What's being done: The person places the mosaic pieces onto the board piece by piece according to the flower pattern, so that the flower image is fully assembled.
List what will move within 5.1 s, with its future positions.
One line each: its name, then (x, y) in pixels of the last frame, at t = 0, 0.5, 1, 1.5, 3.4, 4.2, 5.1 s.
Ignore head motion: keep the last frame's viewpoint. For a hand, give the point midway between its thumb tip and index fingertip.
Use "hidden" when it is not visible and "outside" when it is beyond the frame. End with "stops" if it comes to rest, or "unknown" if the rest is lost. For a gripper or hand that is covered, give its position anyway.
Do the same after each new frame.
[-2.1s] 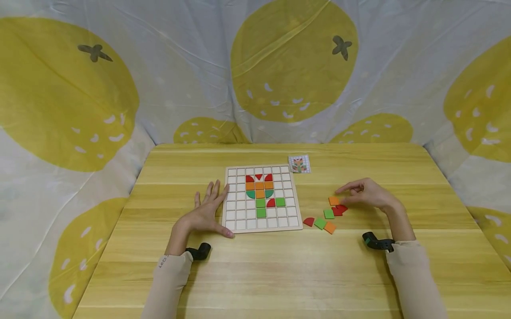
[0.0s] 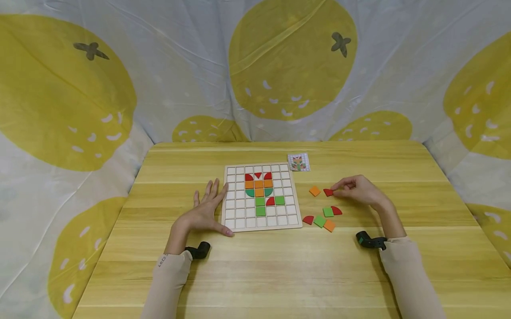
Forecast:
red quarter-circle tile: (328, 192) (326, 194) (324, 197) (322, 196) (280, 210) stops
right hand: (329, 193) (325, 195) (321, 199) (316, 198) (275, 211) (311, 191) (310, 196)

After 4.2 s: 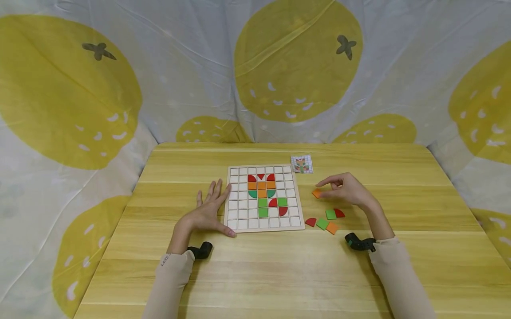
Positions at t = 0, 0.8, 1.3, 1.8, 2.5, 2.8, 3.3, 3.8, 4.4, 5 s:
orange square tile: (317, 192) (315, 196) (305, 196) (281, 208) (275, 211) stops
green square tile: (331, 214) (331, 214) (331, 214) (331, 214) (331, 214) (331, 214) (331, 214) (331, 214) (321, 208) (316, 203)
right hand: (314, 193) (313, 198) (302, 198) (279, 210) (272, 213) (270, 213) (279, 207) (314, 207) (319, 209) (313, 206)

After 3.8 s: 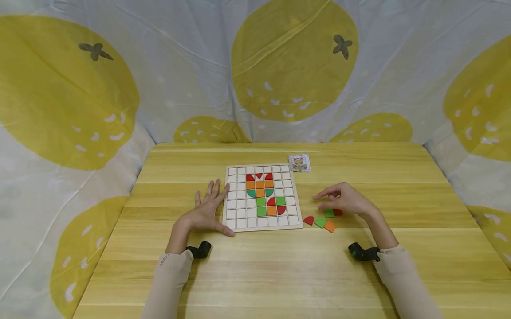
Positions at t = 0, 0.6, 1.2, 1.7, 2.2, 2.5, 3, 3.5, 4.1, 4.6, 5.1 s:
green square tile: (329, 214) (319, 207) (314, 202) (273, 216) (266, 222) stops
green square tile: (320, 222) (320, 222) (320, 222) (320, 222) (320, 222) (320, 222) (320, 222) (320, 222) (320, 222) (314, 207) (313, 205)
right hand: (312, 206) (317, 208) (311, 204) (271, 218) (262, 224) (260, 224) (263, 221) (295, 205) (315, 216) (312, 207) (309, 208)

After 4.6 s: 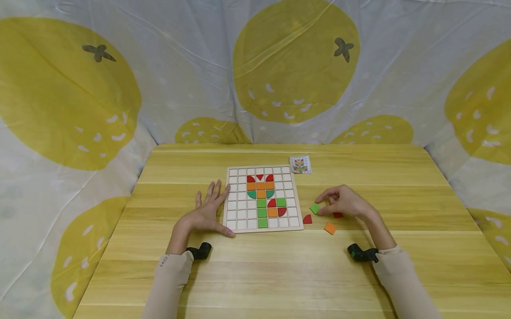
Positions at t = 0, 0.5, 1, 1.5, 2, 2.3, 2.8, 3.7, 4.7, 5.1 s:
red quarter-circle tile: (307, 220) (307, 220) (307, 220) (307, 218) (309, 205) (308, 203) (305, 205) (295, 203) (254, 204) (251, 204)
right hand: (313, 209) (310, 209) (311, 209) (305, 218) (307, 209) (309, 206) (304, 207) (290, 204) (248, 205) (246, 206)

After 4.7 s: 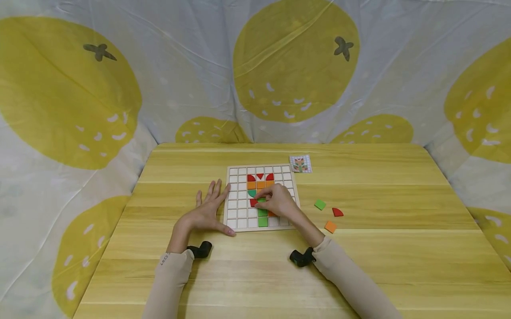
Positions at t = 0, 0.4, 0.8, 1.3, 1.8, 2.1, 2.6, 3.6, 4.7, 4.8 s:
green square tile: (320, 205) (320, 205) (320, 205) (320, 205) (320, 205) (320, 205) (316, 204) (306, 196) (245, 204) (244, 204)
right hand: (248, 204) (247, 205) (248, 205) (284, 194) (316, 199) (319, 206) (312, 206) (302, 199) (240, 206) (240, 205)

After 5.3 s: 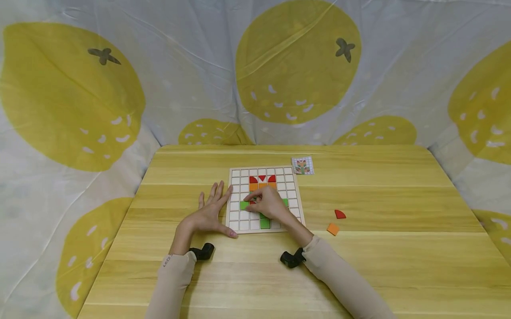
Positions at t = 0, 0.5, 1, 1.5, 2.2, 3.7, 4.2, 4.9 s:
red quarter-circle tile: (340, 214) (340, 214) (340, 214) (340, 214) (331, 210) (321, 210) (322, 210) (311, 206)
right hand: (239, 206) (254, 203) (310, 197) (334, 206) (327, 206) (318, 210) (321, 211) (309, 208)

